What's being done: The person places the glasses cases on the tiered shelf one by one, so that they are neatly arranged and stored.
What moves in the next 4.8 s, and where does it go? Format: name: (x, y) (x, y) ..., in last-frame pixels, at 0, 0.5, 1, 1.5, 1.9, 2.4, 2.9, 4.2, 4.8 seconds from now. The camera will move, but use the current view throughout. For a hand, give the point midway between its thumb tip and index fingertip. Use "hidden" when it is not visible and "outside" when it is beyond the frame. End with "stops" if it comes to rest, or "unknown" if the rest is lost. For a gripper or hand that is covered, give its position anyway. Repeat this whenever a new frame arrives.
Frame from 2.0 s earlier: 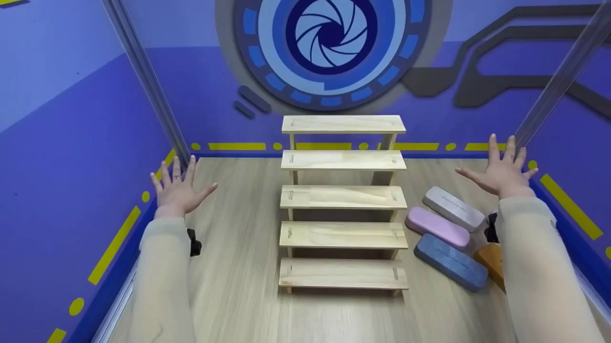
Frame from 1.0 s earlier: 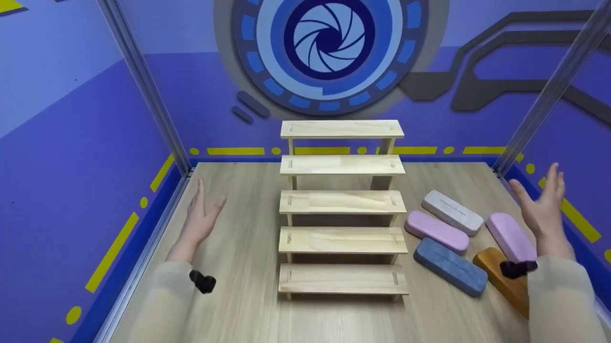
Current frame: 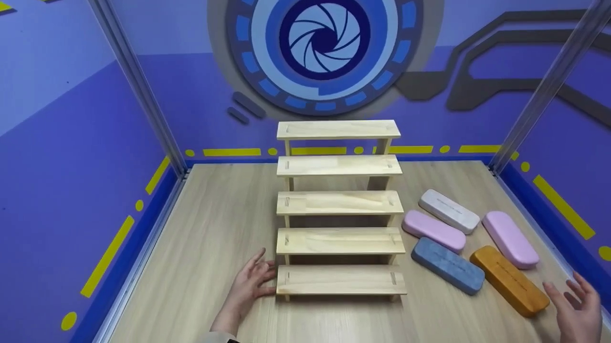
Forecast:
orange glasses case: (509, 280) (509, 280) (508, 278) (511, 278) (513, 279) (517, 268) (512, 245) (435, 137) (374, 118)
left hand: (268, 259) (280, 268) (284, 274) stops
right hand: (565, 279) (542, 296) (528, 299) unknown

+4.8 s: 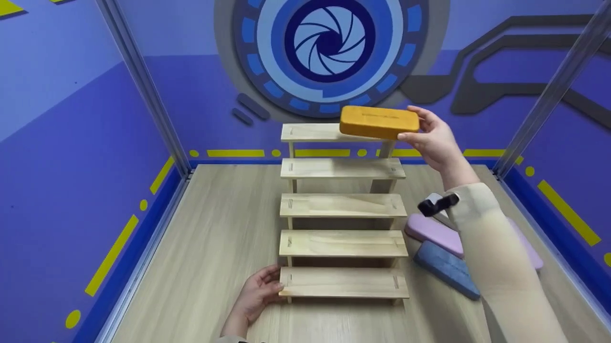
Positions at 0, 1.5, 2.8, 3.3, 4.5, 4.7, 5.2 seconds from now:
orange glasses case: (379, 122) (345, 125) stops
right hand: (405, 125) (371, 126) (378, 128) (392, 130) (445, 181) (456, 199) (473, 235)

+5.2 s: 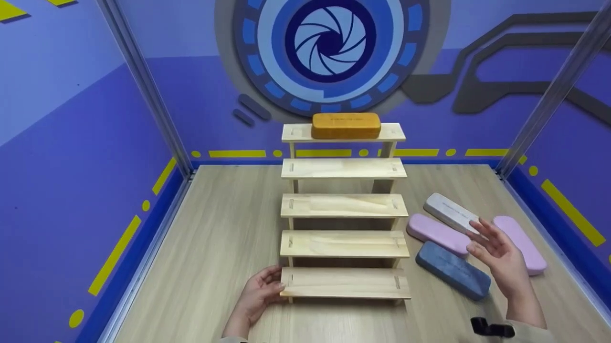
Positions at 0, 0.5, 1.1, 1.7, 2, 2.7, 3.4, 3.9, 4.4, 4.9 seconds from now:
blue glasses case: (453, 270) (453, 270) (453, 268) (454, 268) (455, 266) (463, 257) (464, 233) (452, 204) (428, 176) (391, 162)
right hand: (474, 235) (479, 261) (472, 274) (471, 277) (472, 271) (483, 264) (487, 242) (476, 215) (451, 185) (414, 168)

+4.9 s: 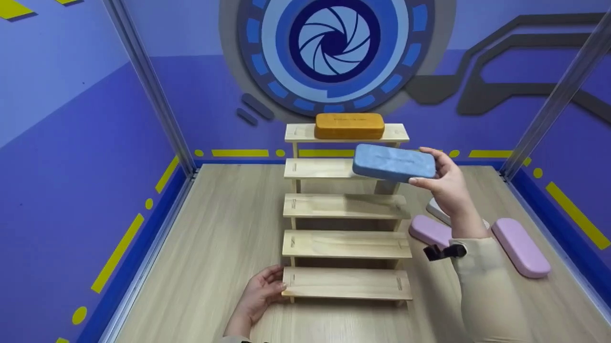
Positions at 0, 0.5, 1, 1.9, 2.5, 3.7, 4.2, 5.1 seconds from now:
blue glasses case: (394, 163) (363, 160) (348, 162) stops
right hand: (417, 169) (385, 163) (370, 163) (368, 164) (376, 166) (477, 191) (534, 218) (541, 253)

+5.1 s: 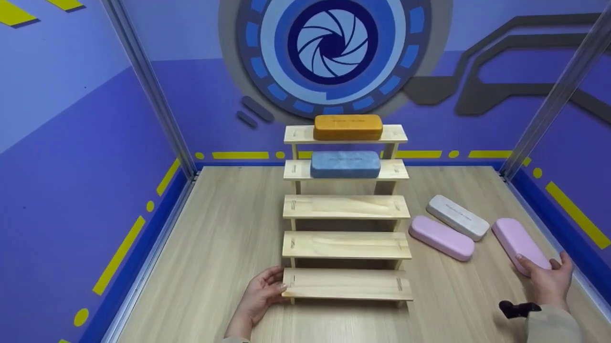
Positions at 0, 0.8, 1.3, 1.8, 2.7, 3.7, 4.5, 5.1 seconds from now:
pink glasses case: (521, 246) (522, 245) (530, 247) (540, 243) (538, 211) (500, 191) (433, 191) (382, 194)
right hand: (542, 253) (533, 258) (543, 259) (554, 256) (553, 228) (518, 208) (455, 203) (403, 199)

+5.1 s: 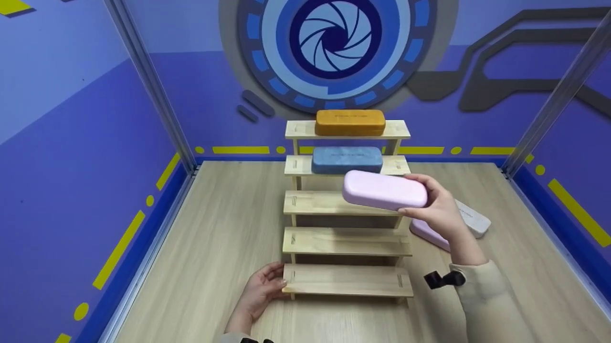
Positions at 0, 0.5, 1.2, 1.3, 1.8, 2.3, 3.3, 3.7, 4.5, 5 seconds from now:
pink glasses case: (385, 191) (363, 193) (349, 197) stops
right hand: (405, 196) (381, 197) (367, 200) (366, 200) (366, 201) (367, 201) (418, 207) (450, 214) (462, 231) (457, 239)

